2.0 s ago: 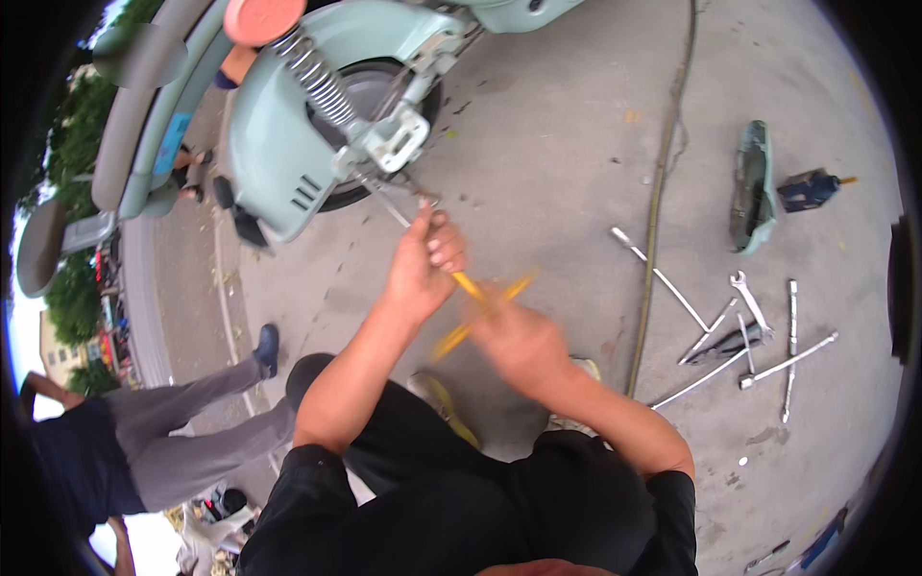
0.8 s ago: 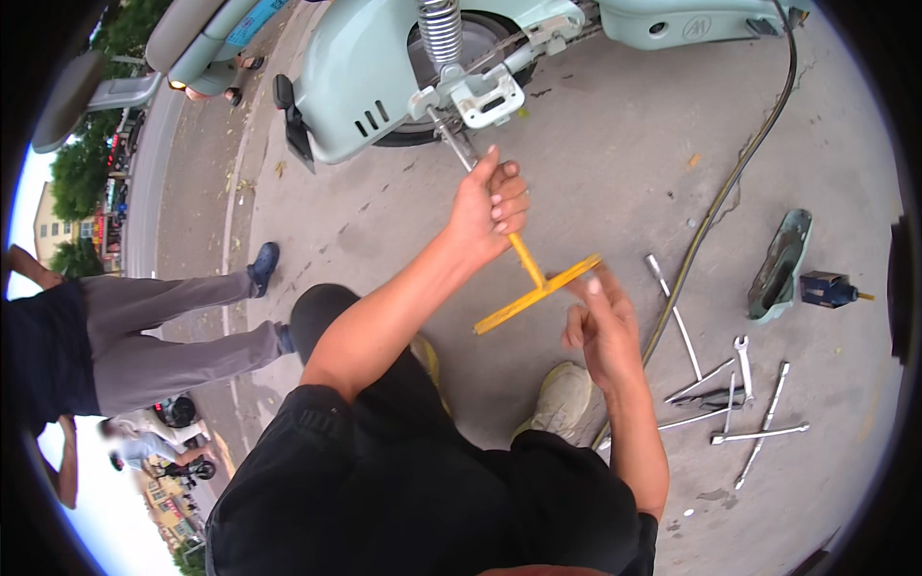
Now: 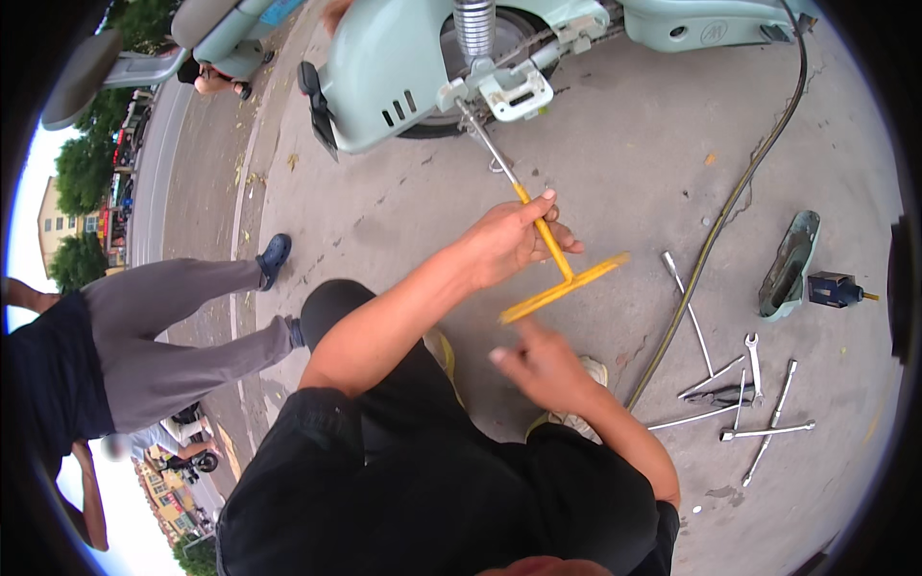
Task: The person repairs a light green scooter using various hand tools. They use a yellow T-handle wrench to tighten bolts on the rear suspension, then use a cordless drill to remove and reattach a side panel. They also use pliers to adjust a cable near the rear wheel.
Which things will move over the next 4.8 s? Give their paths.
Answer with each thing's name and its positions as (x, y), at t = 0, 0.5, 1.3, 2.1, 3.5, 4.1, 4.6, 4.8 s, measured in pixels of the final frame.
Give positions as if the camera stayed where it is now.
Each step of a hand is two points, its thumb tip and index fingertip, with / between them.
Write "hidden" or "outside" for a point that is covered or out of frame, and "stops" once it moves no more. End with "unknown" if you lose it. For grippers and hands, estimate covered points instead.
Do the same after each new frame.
yellow T-handle wrench: (539, 223) (535, 216) (526, 214) (650, 173) (657, 171) (660, 161) (667, 160) (670, 164)
left hand: (550, 194)/(554, 222) (531, 151)/(539, 171) (447, 97)/(471, 93) (608, 63)/(613, 83) (665, 142)/(668, 171) (663, 133)/(670, 159) (663, 121)/(672, 148) (660, 119)/(668, 146)
right hand: (507, 353)/(508, 305) (529, 339)/(541, 302) (551, 276)/(544, 228) (673, 203)/(653, 187) (659, 250)/(666, 211) (678, 230)/(695, 201) (707, 228)/(721, 205) (692, 226)/(690, 206)

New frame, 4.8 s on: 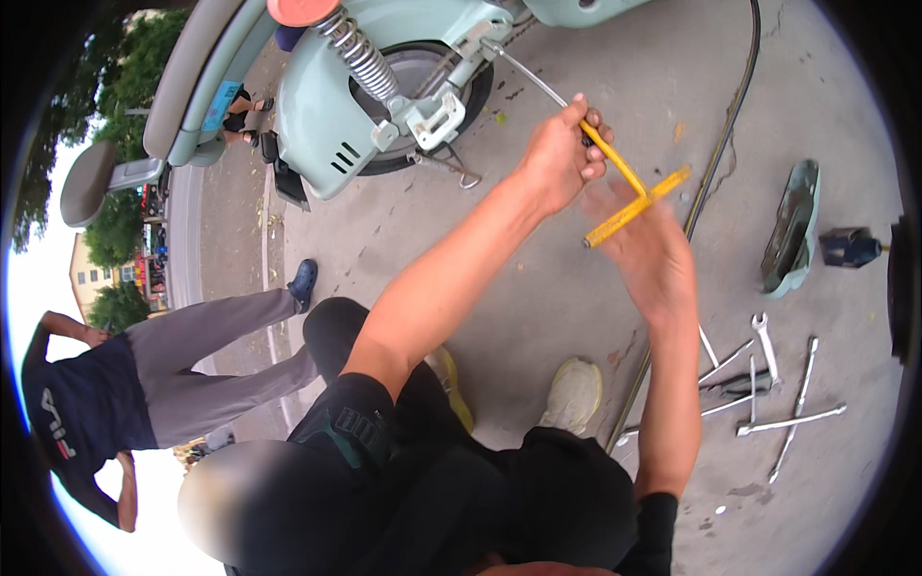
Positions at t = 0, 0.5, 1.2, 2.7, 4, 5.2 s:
yellow T-handle wrench: (602, 145) (599, 141) (604, 146) (605, 159) (583, 170) (614, 301)
left hand: (579, 100)/(594, 126) (564, 86)/(582, 113) (546, 74)/(573, 98) (532, 76)/(567, 110) (479, 49)/(495, 48) (494, 49)/(508, 65)
right hand: (637, 207)/(642, 184) (625, 197)/(625, 171) (630, 216)/(627, 180) (609, 221)/(601, 202) (609, 232)/(602, 189) (620, 345)/(627, 312)

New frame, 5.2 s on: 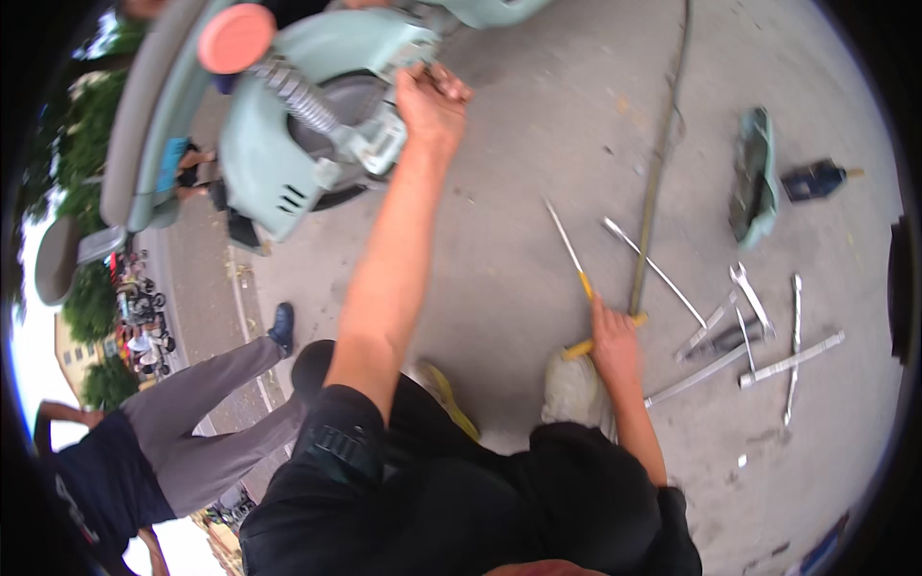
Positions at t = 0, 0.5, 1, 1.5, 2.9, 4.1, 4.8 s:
yellow T-handle wrench: (586, 285) (570, 264) (574, 264) (550, 273) stops
left hand: (418, 65)/(434, 79) (605, 201)/(611, 194) (584, 201)/(596, 180) (567, 178)/(576, 190) (134, 287)/(146, 291) (167, 112)/(176, 114) (205, 79)/(229, 64)
right hand: (602, 325)/(602, 292) (580, 318)/(576, 287) (575, 318)/(578, 293) (601, 183)/(609, 159) (77, 230)/(89, 230) (81, 262)/(89, 278) (73, 269)/(81, 278)

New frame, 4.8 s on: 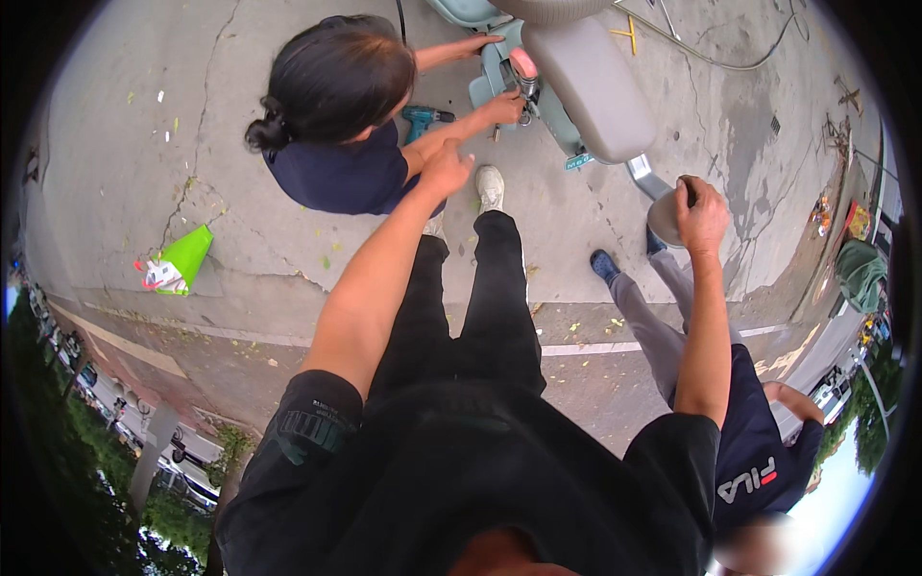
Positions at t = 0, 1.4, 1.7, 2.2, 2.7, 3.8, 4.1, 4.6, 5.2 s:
light green scooter side panel: (491, 78) (491, 78) (491, 78) (491, 78) (497, 89) (514, 89) stops
left hand: (468, 161)/(454, 148) (482, 205)/(479, 204) (457, 153)/(455, 150) (463, 97)/(456, 90) (499, 64)/(485, 51) (507, 22)/(516, 30) (504, 22)/(515, 31) (502, 25)/(511, 33) (505, 36)/(513, 40)
right hand: (682, 183)/(684, 182) (693, 187)/(696, 183) (698, 187)/(703, 185) (510, 165)/(526, 159) (521, 119)/(530, 123) (488, 54)/(506, 70) stops

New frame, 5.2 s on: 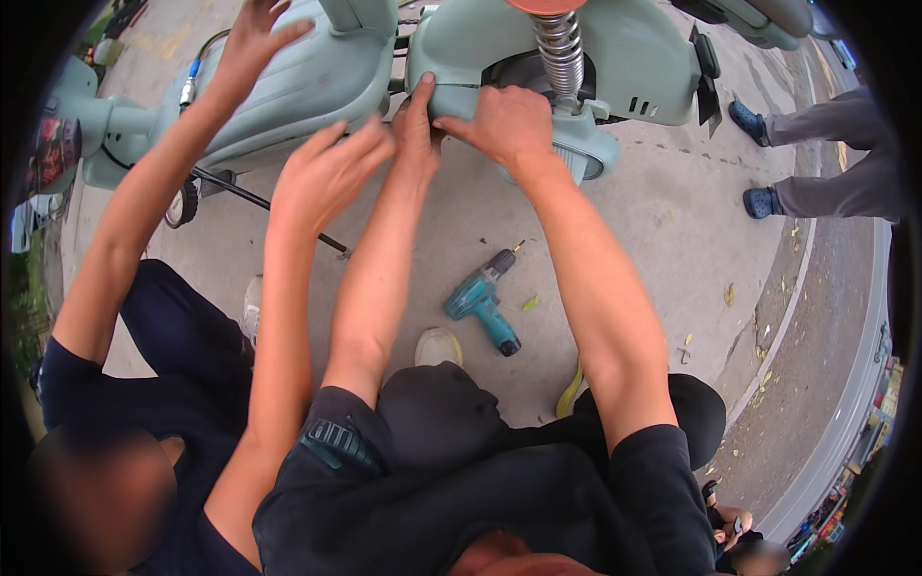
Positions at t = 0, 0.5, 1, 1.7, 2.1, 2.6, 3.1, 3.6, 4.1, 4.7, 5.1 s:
left hand: (423, 75)/(436, 80) (401, 80)/(407, 79) (397, 106)/(401, 103) (421, 75)/(460, 60) (420, 64)/(469, 51) (410, 53)/(477, 49) (413, 73)/(420, 68) (420, 77)/(429, 94) (555, 44)/(501, 11) outside outside
right hand: (444, 128)/(492, 120) (430, 126)/(481, 120) (432, 124)/(482, 121) (433, 124)/(478, 122) (435, 124)/(482, 122) (435, 122)/(483, 122) (431, 128)/(477, 123) (437, 111)/(473, 103) (425, 128)/(459, 106) (449, 132)/(502, 122) (447, 126)/(501, 121)

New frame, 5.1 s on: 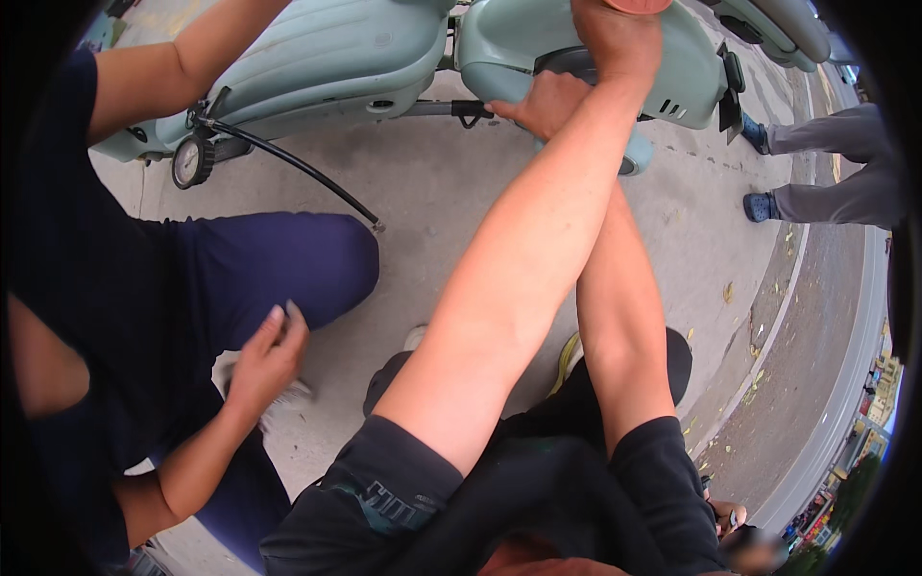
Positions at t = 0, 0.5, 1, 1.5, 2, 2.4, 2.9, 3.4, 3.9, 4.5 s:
left hand: outside (655, 2)/outside (486, 50)/(457, 48) (456, 67)/(442, 78) (438, 59)/(451, 60) (446, 65)/(456, 68) (457, 55)/(466, 63) (457, 51)/(468, 50) (461, 58)/(468, 65) (447, 65)/(451, 65)
right hand: (494, 110)/(543, 113) (494, 114)/(545, 120) (497, 108)/(531, 102) (491, 122)/(526, 110) (486, 114)/(526, 105) (496, 118)/(540, 104) (488, 116)/(538, 112) (484, 112)/(533, 112) (494, 116)/(542, 109) (491, 119)/(533, 100)

